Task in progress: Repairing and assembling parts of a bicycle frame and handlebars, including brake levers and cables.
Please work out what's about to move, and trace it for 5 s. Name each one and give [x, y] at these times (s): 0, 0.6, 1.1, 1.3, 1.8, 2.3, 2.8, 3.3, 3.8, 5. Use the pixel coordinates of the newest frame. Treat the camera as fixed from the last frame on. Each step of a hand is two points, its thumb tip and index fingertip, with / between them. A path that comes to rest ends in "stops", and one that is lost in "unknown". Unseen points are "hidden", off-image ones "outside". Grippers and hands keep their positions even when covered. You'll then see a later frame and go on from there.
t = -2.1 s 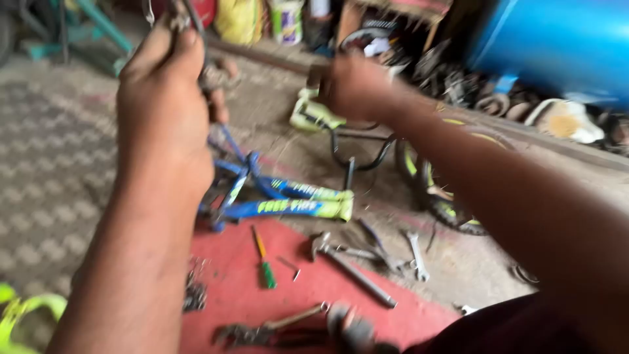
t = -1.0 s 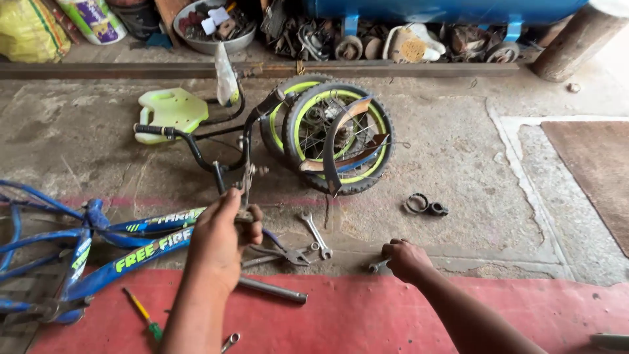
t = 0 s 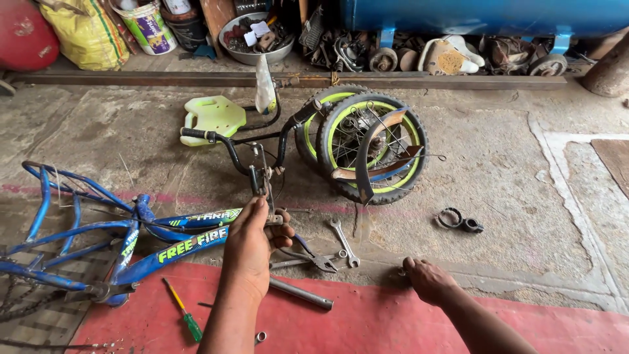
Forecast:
metal bicycle brake caliper: [265, 185] [269, 185] [153, 136] [10, 116] outside outside outside outside outside outside
small silver open-ended spanner: [404, 271] [374, 242] [342, 210] [276, 146] [27, 202] [6, 253] [6, 277] outside outside outside
left hand: [260, 200]/[274, 196] [263, 202]/[279, 201] [156, 160]/[173, 151] [5, 152]/[40, 133] outside outside outside outside outside outside
right hand: [414, 271]/[410, 269] [411, 265]/[410, 264] [338, 202]/[330, 196] [260, 133]/[258, 126] outside outside outside outside outside outside

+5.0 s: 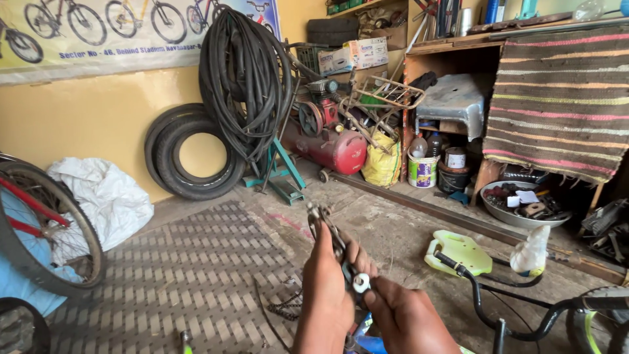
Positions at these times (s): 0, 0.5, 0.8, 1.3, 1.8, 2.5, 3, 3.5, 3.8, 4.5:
metal bicycle brake caliper: [334, 239] [338, 238] [340, 236] [339, 238] [352, 240] [356, 249] stops
small silver open-ended spanner: [366, 293] [395, 317] [379, 313] [395, 281] [401, 295] [407, 298] [416, 290] [410, 292] [414, 292] [407, 290]
left hand: [315, 218]/[348, 252] [319, 224]/[357, 243] [321, 229]/[362, 251] [322, 230]/[365, 253] [354, 239]/[385, 268] [371, 253]/[383, 266] [372, 252]/[384, 261] [373, 253]/[385, 264] [372, 255]/[383, 262] [374, 256]/[383, 267]
right hand: [368, 297]/[366, 295] [395, 291]/[380, 300] [383, 286]/[368, 292] [396, 288]/[396, 273] [383, 293]/[392, 290] [390, 302]/[391, 293] [392, 294]/[399, 315] [388, 296]/[391, 316] [383, 298]/[383, 298] [386, 307]/[383, 301]

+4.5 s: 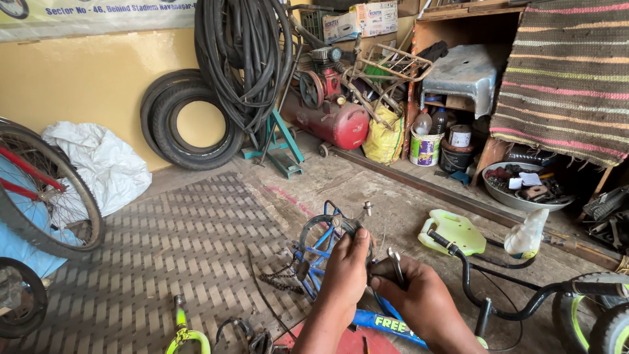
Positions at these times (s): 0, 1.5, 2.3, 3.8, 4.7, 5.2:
metal bicycle brake caliper: [344, 226] [341, 234] [340, 239] [335, 237] [338, 242] [342, 242]
small silver open-ended spanner: [397, 267] [394, 296] [394, 302] [420, 281] [433, 255] [437, 256]
left hand: [364, 232]/[374, 244] [346, 231]/[365, 235] [325, 228]/[358, 227] [377, 244]/[376, 258] [370, 238]/[373, 249] [383, 246]/[386, 257]
right hand: [373, 284]/[371, 278] [388, 267]/[376, 273] [383, 273]/[374, 283] [395, 272]/[390, 269] [407, 256]/[404, 256] [404, 256]/[405, 249]

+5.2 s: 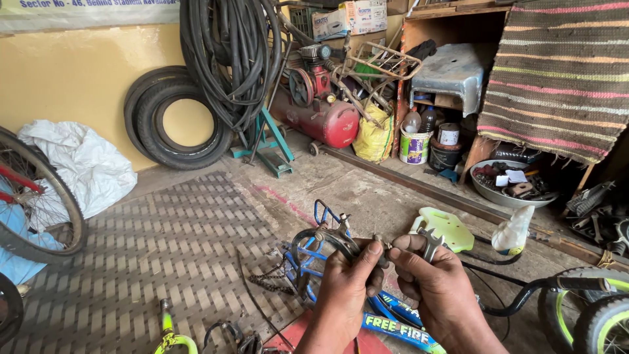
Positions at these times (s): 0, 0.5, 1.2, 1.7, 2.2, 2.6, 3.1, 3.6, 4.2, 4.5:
metal bicycle brake caliper: [336, 241] [330, 241] [333, 240] [335, 239] [335, 238] [335, 238] [334, 236] [333, 218] [352, 257] [313, 247]
small silver open-ended spanner: [429, 254] [423, 274] [426, 250] [422, 252] [424, 258] [424, 258] [422, 256] [433, 255] [410, 268] [372, 292]
left hand: [376, 244]/[380, 255] [364, 239]/[367, 249] [372, 244]/[372, 256] [376, 246]/[377, 259] [376, 246]/[375, 256] [375, 245]/[375, 255] [375, 242]/[374, 256] [350, 228]/[358, 241] [375, 277]/[365, 275] [320, 239]/[328, 246]
right hand: [397, 253]/[398, 247] [416, 257]/[409, 243] [395, 250]/[391, 246] [390, 255]/[388, 253] [401, 245]/[397, 269] [394, 261]/[388, 254] [394, 267]/[406, 266] [418, 238]/[408, 244] [379, 263]/[379, 268] [347, 290]/[349, 282]

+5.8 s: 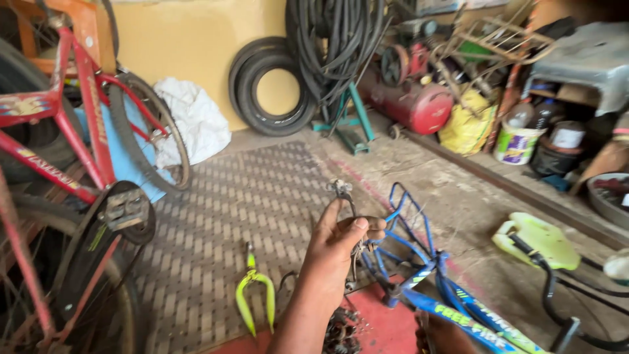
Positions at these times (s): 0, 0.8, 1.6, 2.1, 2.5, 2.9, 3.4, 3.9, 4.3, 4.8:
metal bicycle brake caliper: [354, 221] [413, 236] [449, 239] [466, 245] [456, 246] [470, 242] [450, 224] [453, 217] stops
small silver open-ended spanner: hidden [476, 241] [462, 238] [475, 249] [490, 256] [514, 243] [538, 217] [495, 233] [528, 224] [496, 235]
left hand: [362, 219]/[348, 198] [408, 208]/[422, 213] [434, 212]/[458, 207] [458, 222]/[473, 223] [467, 242]/[472, 251] [465, 220]/[488, 223] [436, 207]/[445, 191] [458, 222]/[457, 182] [455, 222]/[456, 180] [452, 216]/[450, 180]
right hand: [426, 306]/[423, 317] [476, 241]/[466, 246] [466, 243]/[462, 243] [476, 256]/[468, 266] [534, 278]/[492, 251] [512, 257]/[520, 242] [501, 220]/[501, 225] [475, 222]/[479, 218] [492, 209]/[475, 233] [476, 237]/[472, 244]

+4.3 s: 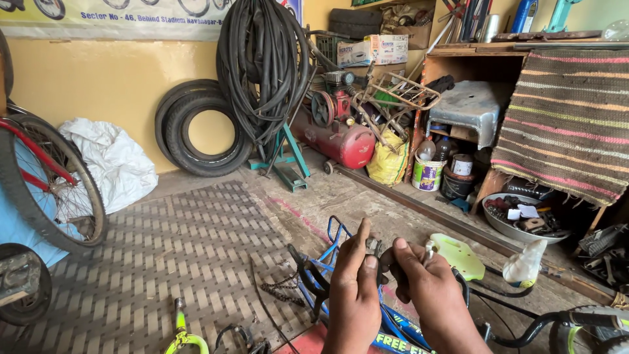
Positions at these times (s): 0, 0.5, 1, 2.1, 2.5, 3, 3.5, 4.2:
small silver open-ended spanner: [429, 254] [409, 264] [389, 259] [389, 256] [382, 260] stops
left hand: [369, 259]/[366, 220] [367, 254]/[363, 219] [368, 257]/[376, 239] [365, 260]/[366, 234] stops
right hand: [400, 243]/[389, 266] [393, 267]/[391, 275] [386, 261]/[383, 251] [383, 262]/[389, 255] [388, 255]/[383, 262] [385, 253]/[381, 262] [383, 259]/[384, 251] [390, 256]/[392, 272]

